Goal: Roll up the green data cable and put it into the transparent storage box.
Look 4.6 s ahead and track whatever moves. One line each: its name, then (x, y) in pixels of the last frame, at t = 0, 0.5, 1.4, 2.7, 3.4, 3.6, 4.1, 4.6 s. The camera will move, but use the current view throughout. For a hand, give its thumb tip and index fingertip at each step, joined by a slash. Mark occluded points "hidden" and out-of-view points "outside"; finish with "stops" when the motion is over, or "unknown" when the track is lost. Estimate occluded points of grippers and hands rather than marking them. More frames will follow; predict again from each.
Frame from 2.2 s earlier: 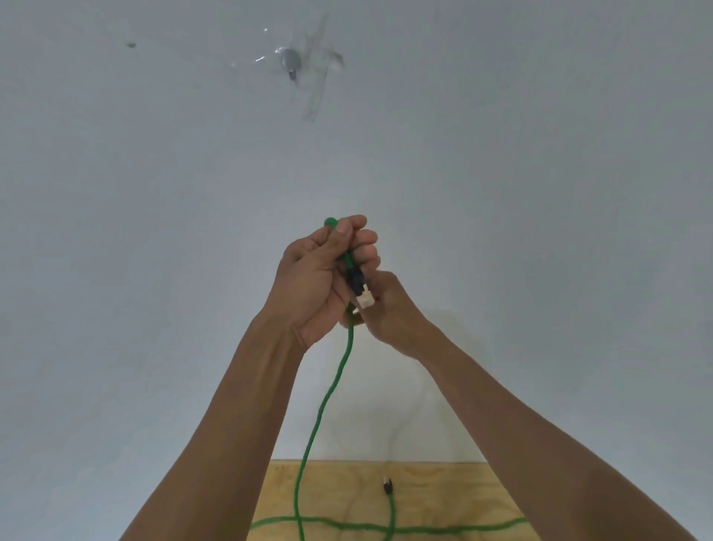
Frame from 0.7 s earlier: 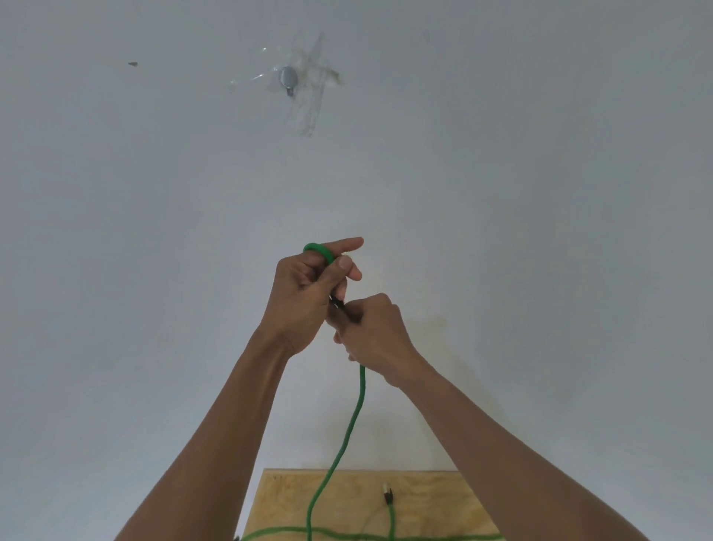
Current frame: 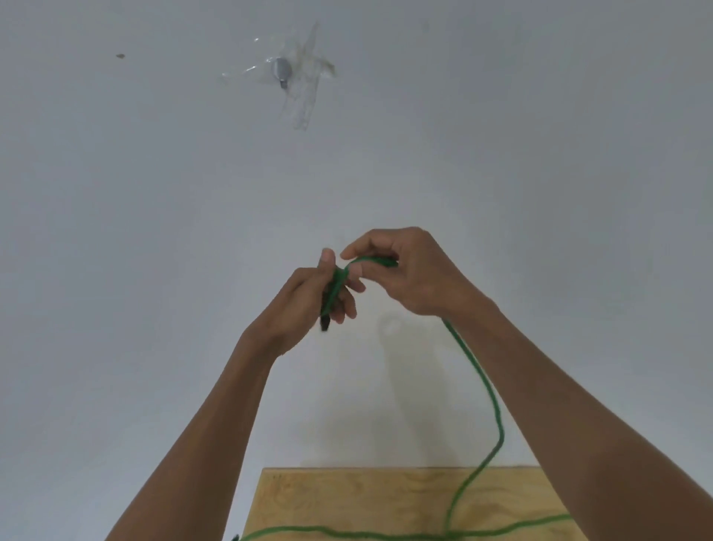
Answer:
green data cable: (373, 260) (372, 282) (349, 295) (372, 323) (336, 290) (348, 311) (370, 302) (380, 278)
left hand: (332, 250)/(360, 297) (377, 251)/(399, 251) (351, 265)/(382, 302) (368, 276)/(399, 325) (350, 258)/(360, 274) (362, 281)/(369, 316) (342, 258)/(371, 329) (380, 246)/(365, 305)
right hand: (355, 266)/(347, 260) (370, 294)/(370, 307) (359, 265)/(365, 256) (366, 285)/(370, 274) (373, 332)/(362, 326) (374, 303)/(362, 301) (378, 269)/(363, 291) (390, 251)/(376, 284)

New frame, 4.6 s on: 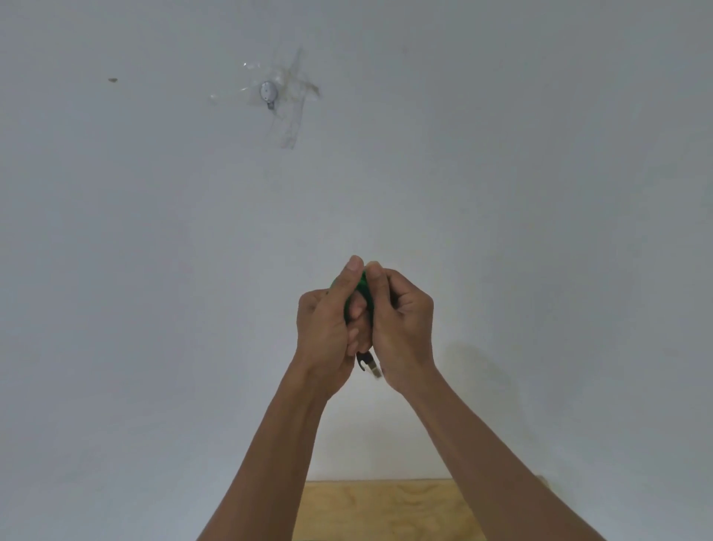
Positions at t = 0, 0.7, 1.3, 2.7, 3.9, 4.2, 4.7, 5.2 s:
green data cable: (363, 292) (354, 301) (348, 304) (318, 312) (337, 333) (336, 342) (326, 378) (302, 463)
left hand: (361, 262)/(349, 319) (337, 246)/(338, 304) (324, 266)/(316, 299) (288, 276)/(296, 317) (322, 288)/(319, 336) (320, 297)/(315, 345) (309, 333)/(301, 378) (285, 419)/(273, 468)
right hand: (373, 266)/(360, 299) (362, 269)/(345, 282) (358, 293)/(344, 291) (317, 318)/(327, 300) (335, 352)/(332, 331) (330, 358)/(332, 325) (331, 383)/(324, 358) (304, 481)/(307, 453)

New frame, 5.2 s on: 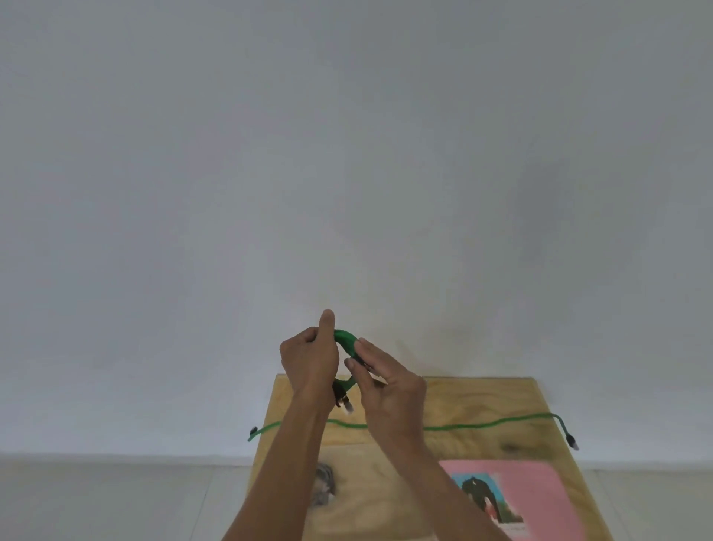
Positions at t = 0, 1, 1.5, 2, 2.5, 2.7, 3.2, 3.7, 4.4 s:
green data cable: (345, 351) (358, 475) (355, 487) stops
green data cable: (429, 427) (429, 427) (429, 427) (429, 427) (429, 427) (429, 427) (429, 427) (429, 427) (406, 385)
left hand: (328, 313)/(321, 354) (304, 463)/(300, 449) (311, 479)/(297, 455) (311, 479)/(296, 455) (311, 477)/(296, 454) (307, 469)/(295, 448) (335, 407)/(326, 388) (372, 417)/(371, 405) (379, 385)/(375, 382)
right hand: (350, 365)/(356, 341) (368, 473)/(374, 458) (364, 482)/(367, 468) (356, 488)/(368, 467) (356, 486)/(371, 459) (362, 476)/(380, 448) (414, 422)/(419, 406) (445, 416)/(440, 411) (398, 384)/(395, 378)

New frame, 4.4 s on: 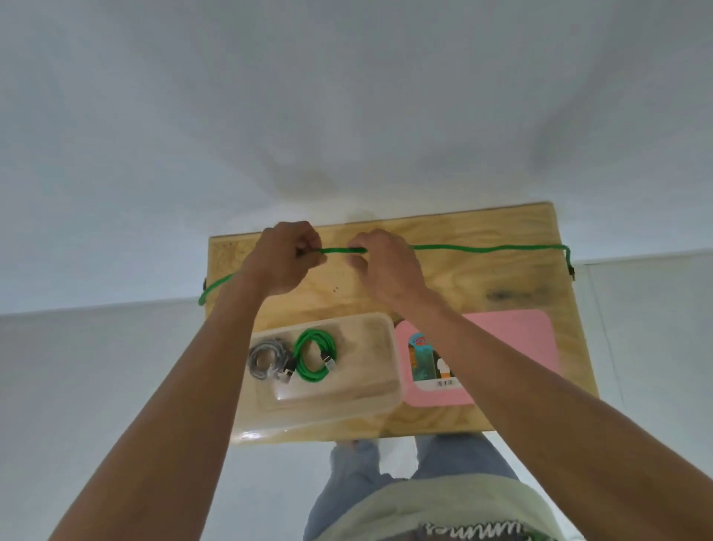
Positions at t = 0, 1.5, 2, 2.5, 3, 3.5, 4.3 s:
green data cable: (362, 250) outside outside (280, 178) (210, 230) (100, 77) (134, 5)
left hand: (323, 257)/(317, 253) (175, 127)/(256, 125) (102, 124)/(142, 96) unknown
right hand: (349, 253)/(347, 242) (289, 228)/(264, 207) (184, 236)/(201, 212) (152, 182)/(55, 17) outside (74, 136)/(108, 175) unknown

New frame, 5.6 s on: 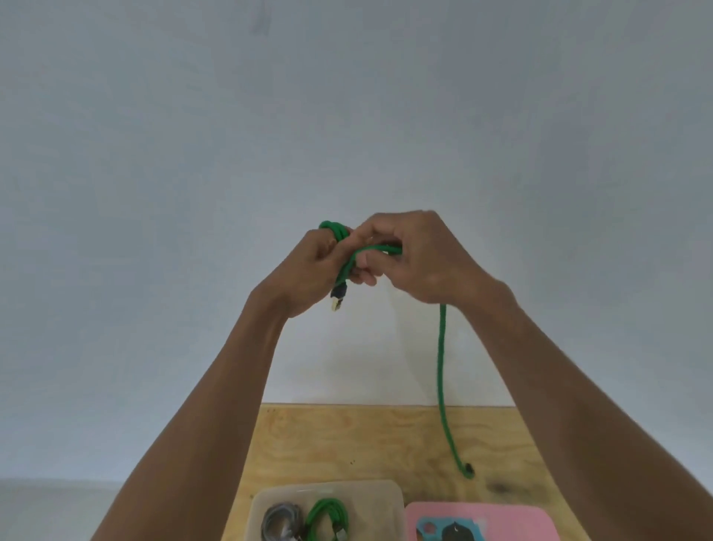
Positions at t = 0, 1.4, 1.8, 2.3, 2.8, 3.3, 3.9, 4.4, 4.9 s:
green data cable: (349, 259) (340, 262) (357, 287) (353, 243) (327, 237) (347, 293) (362, 267) (374, 274) (362, 282)
left hand: (360, 233)/(367, 271) (361, 239)/(374, 256) (361, 232)/(394, 286) (363, 205)/(384, 218) (333, 204)/(348, 212) (349, 235)/(375, 300) (360, 207)/(370, 286) (357, 205)/(367, 273) (322, 223)/(327, 282)
right hand: (363, 255)/(351, 247) (363, 263)/(359, 248) (362, 244)/(365, 233) (359, 288)/(350, 313) (353, 311)/(342, 300) (350, 256)/(358, 236) (366, 229)/(373, 240) (363, 219)/(373, 230) (364, 225)/(354, 227)

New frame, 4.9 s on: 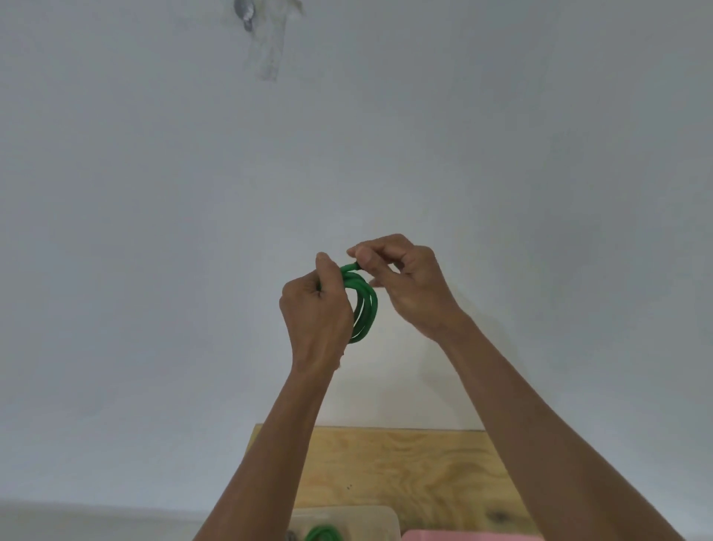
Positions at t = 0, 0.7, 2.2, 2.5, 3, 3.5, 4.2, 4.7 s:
green data cable: (358, 306) (343, 298) (339, 336) (339, 342) (322, 358) (311, 428) (338, 536) outside
left hand: (321, 250)/(325, 306) (305, 248)/(309, 296) (322, 275)/(319, 325) (317, 287)/(331, 335) (294, 312)/(307, 344) (282, 382)/(307, 415) (298, 492)/(309, 512) (273, 540)/(261, 513)
right hand: (360, 252)/(351, 254) (341, 301)/(333, 276) (342, 318)/(344, 288) (339, 319)/(349, 312) (331, 351)/(334, 335) (317, 427)/(326, 400) (348, 539)/(355, 514) outside/(370, 536)

